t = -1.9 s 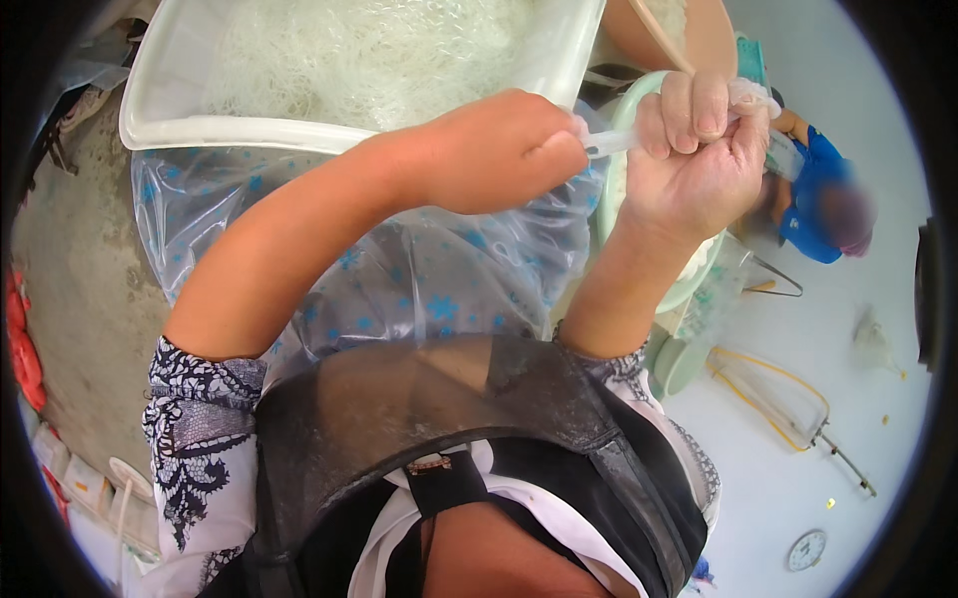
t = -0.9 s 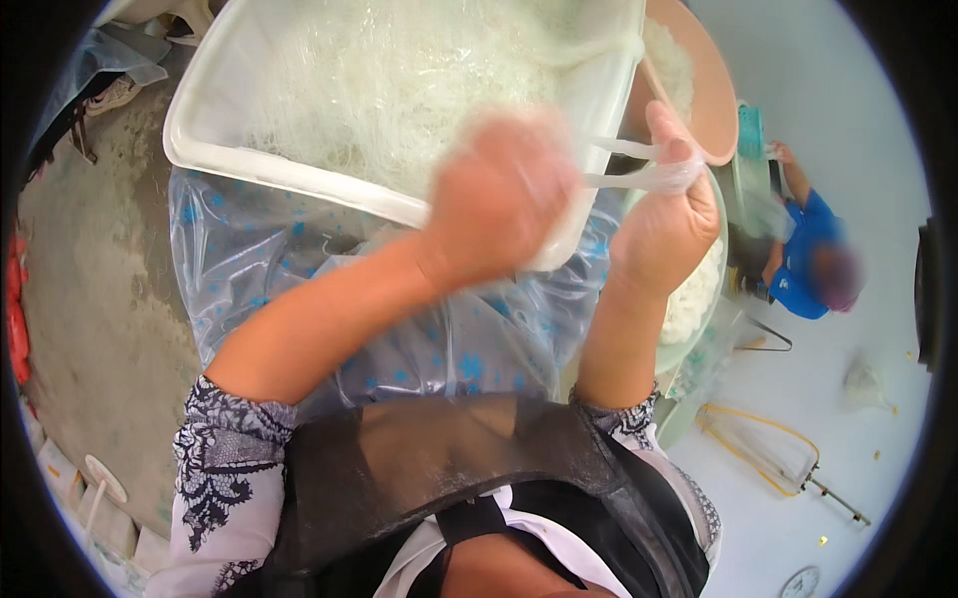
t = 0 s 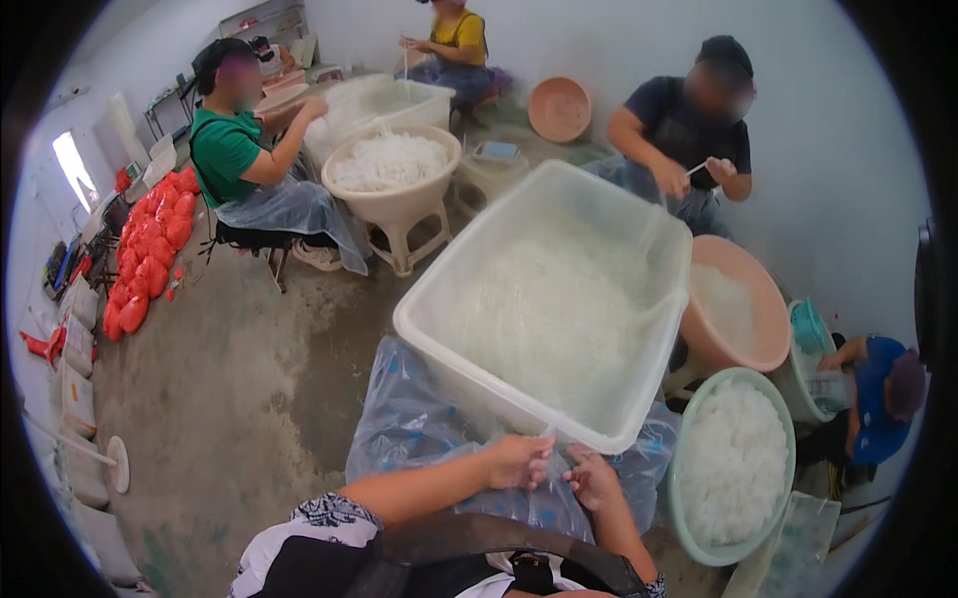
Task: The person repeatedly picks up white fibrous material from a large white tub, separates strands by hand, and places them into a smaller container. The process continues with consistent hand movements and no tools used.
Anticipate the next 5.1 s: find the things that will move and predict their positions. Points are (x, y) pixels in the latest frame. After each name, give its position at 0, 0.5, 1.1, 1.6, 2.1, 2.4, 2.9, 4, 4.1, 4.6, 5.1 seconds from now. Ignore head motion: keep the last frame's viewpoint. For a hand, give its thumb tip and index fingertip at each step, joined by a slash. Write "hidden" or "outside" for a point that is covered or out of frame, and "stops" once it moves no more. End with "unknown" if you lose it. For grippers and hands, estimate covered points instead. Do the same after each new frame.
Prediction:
bunch of translucent white noodle strands: (551, 448) (552, 435) (578, 450) (582, 438) (518, 222) (569, 303) (538, 320) (548, 323) (554, 324) (583, 336) (571, 343)
left hand: (552, 437)/(541, 455) (552, 442)/(541, 460) (583, 452)/(599, 478) (574, 431)/(549, 434) unknown
right hand: (578, 459)/(577, 445) (595, 478)/(580, 482) (576, 473)/(560, 486) (578, 414)/(585, 398) (572, 389)/(570, 399) (661, 353)/(660, 365) (577, 385)/(579, 386) (616, 319)/(610, 328) (598, 311)/(591, 321) (616, 318)/(608, 314) (561, 374)/(556, 377)

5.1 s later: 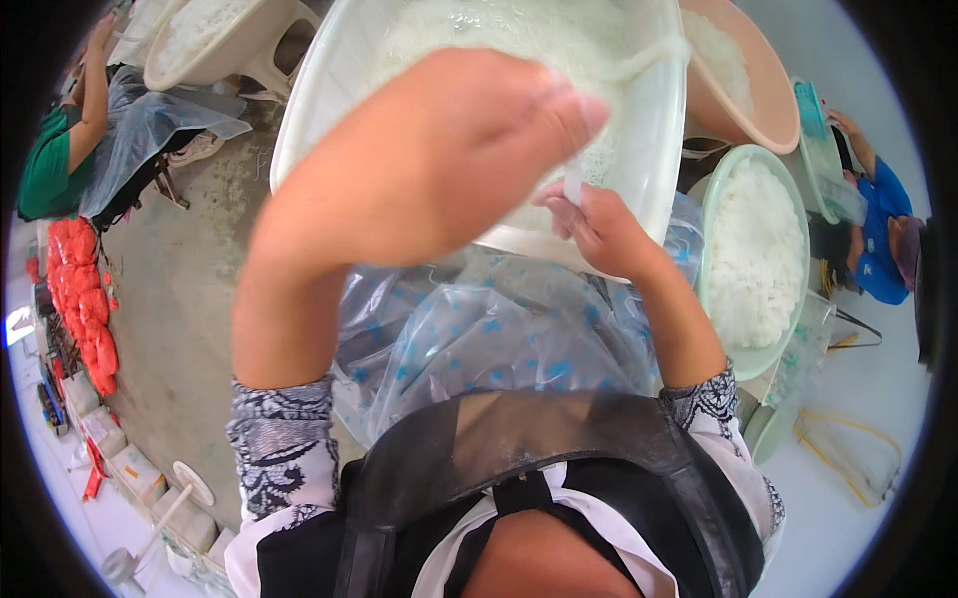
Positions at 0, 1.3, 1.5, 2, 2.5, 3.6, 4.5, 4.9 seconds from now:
bunch of translucent white noodle strands: (573, 172) (617, 227) (677, 197) (679, 179) (678, 217) (768, 225) (704, 277) (689, 208)
left hand: (598, 132)/(560, 149) (625, 198)/(590, 233) (625, 148)/(637, 186) (680, 207)/(668, 197) (677, 238)/(625, 245) (721, 219)/(719, 197) (703, 283)/(678, 293) (625, 102)/(632, 115)
right hand: (553, 202)/(544, 203) (601, 244)/(591, 201) (703, 176)/(660, 148) (689, 151)/(672, 144) (652, 235)/(653, 206) (804, 214)/(764, 189) (717, 232)/(741, 210) (726, 179)/(686, 148)

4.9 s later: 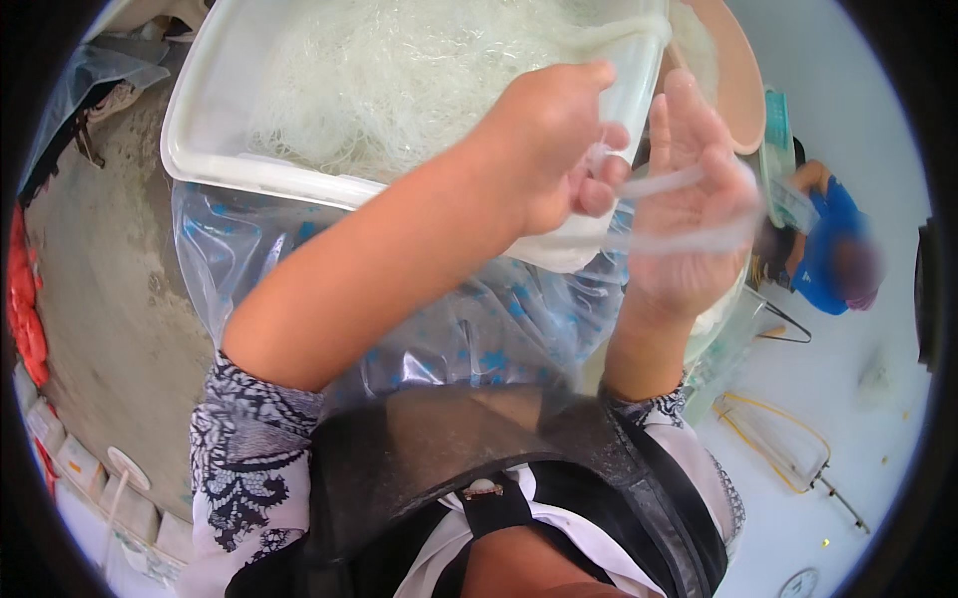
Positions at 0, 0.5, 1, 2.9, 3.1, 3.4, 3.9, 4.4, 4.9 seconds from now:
bunch of translucent white noodle strands: (674, 217) (695, 191) (701, 243) (503, 96) (610, 40) (423, 105) (466, 153) (540, 128) outside
left hand: (616, 77)/(616, 92) (689, 226)/(662, 228) (677, 254)/(677, 251) unknown
right hand: (736, 202)/(695, 153) (739, 170)/(712, 142) (675, 247)/(673, 229) (511, 103)/(517, 118) (663, 116)/(656, 73) (538, 189)/(537, 175) (582, 204)/(582, 200) (681, 113)/(639, 113) outside

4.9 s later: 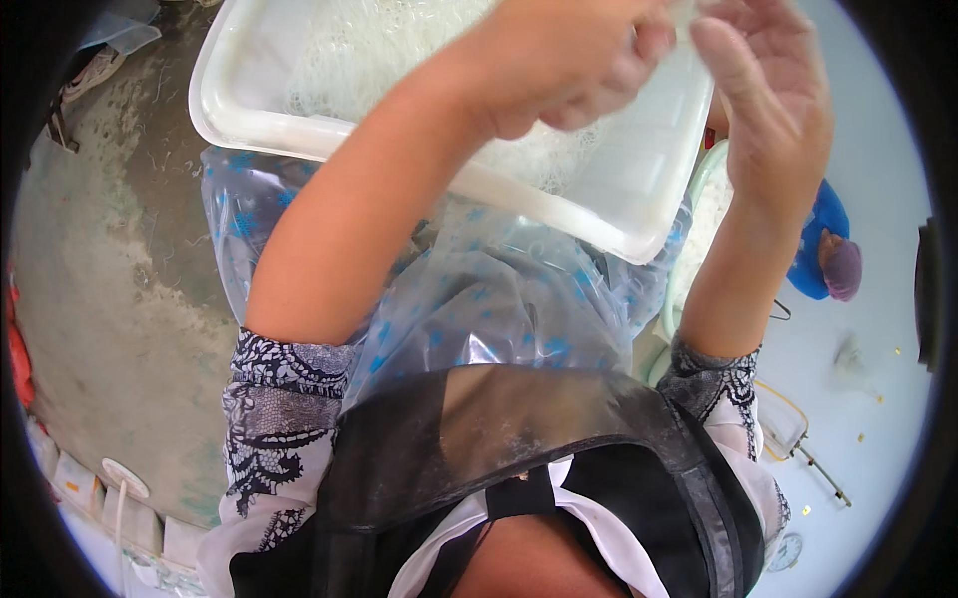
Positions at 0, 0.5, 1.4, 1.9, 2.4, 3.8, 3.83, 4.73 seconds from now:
bunch of translucent white noodle strands: (677, 22) (524, 73) (602, 226) (719, 183) (745, 209) (683, 225) (674, 212) (699, 198)
right hand: (682, 40)/outside (574, 170)/(565, 174) (642, 128)/(673, 65) (754, 160)/(744, 124) (747, 183)/(736, 156) (805, 274)/(777, 278) (796, 266)/(774, 264) (719, 184)/(709, 155)

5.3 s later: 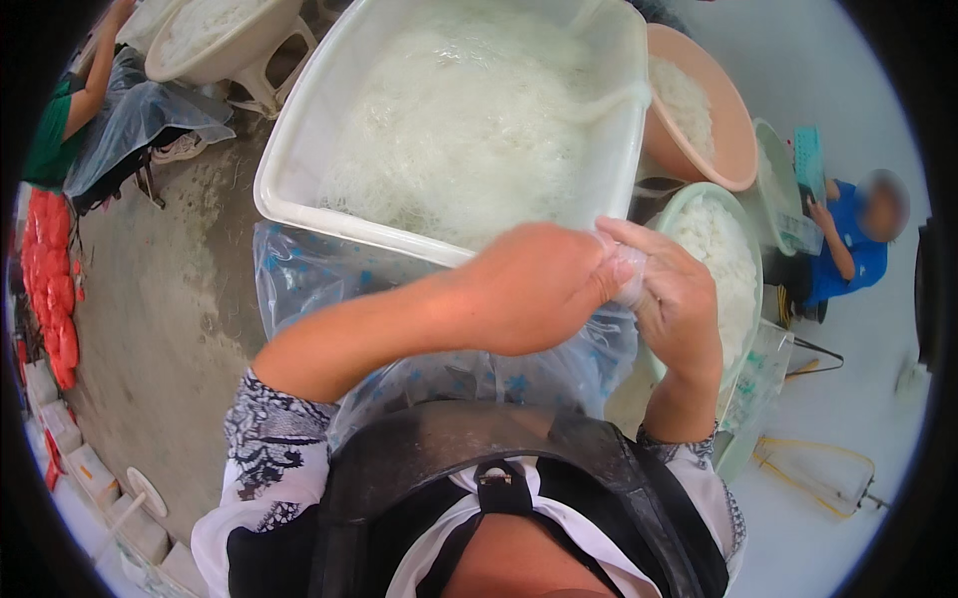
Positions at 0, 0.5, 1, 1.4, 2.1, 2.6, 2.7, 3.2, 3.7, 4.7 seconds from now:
bunch of translucent white noodle strands: (626, 272) (724, 236) (664, 277) (605, 246) (461, 138) (431, 117) (423, 111) (482, 189) (523, 189) (458, 122)
left hand: (629, 267)/(592, 285) (684, 245)/(694, 230) (652, 276)/(621, 305) (609, 259)/(594, 255) unknown
right hand: (615, 270)/(614, 252) (747, 259)/(704, 225) (768, 248)/(750, 260) (752, 261)/(748, 236) (485, 207)/(487, 219) (656, 145)/(657, 121) (601, 190)/(603, 173) (574, 276)/(576, 276) (584, 151)/(582, 158) (507, 122)/(516, 128)

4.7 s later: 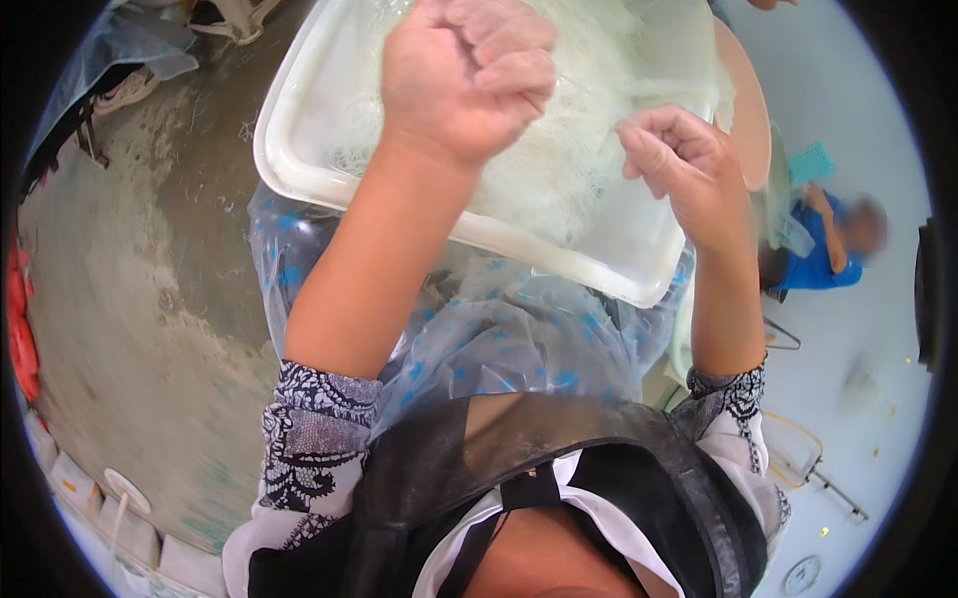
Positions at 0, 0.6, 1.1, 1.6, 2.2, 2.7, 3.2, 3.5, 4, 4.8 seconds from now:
bunch of translucent white noodle strands: (576, 120) (529, 111) (572, 97) (557, 92) (563, 66) (551, 78) (439, 135) (476, 122) (597, 213) (758, 203)
left hand: outside/(446, 18) outside (491, 51)/(543, 82) (474, 9)/(510, 56) (484, 7)/(528, 46) outside/(527, 16) outside/(230, 12) outside (553, 10)/(539, 55) (770, 244)/(711, 235)
right hand: (626, 134)/(621, 135) (630, 115)/(613, 110) (667, 63)/(656, 34) (585, 93)/(584, 58) (612, 61)/(604, 42) (563, 85)/(574, 77) (592, 206)/(592, 202) (582, 248)/(582, 247) (752, 247)/(730, 234) (601, 235)/(606, 181)

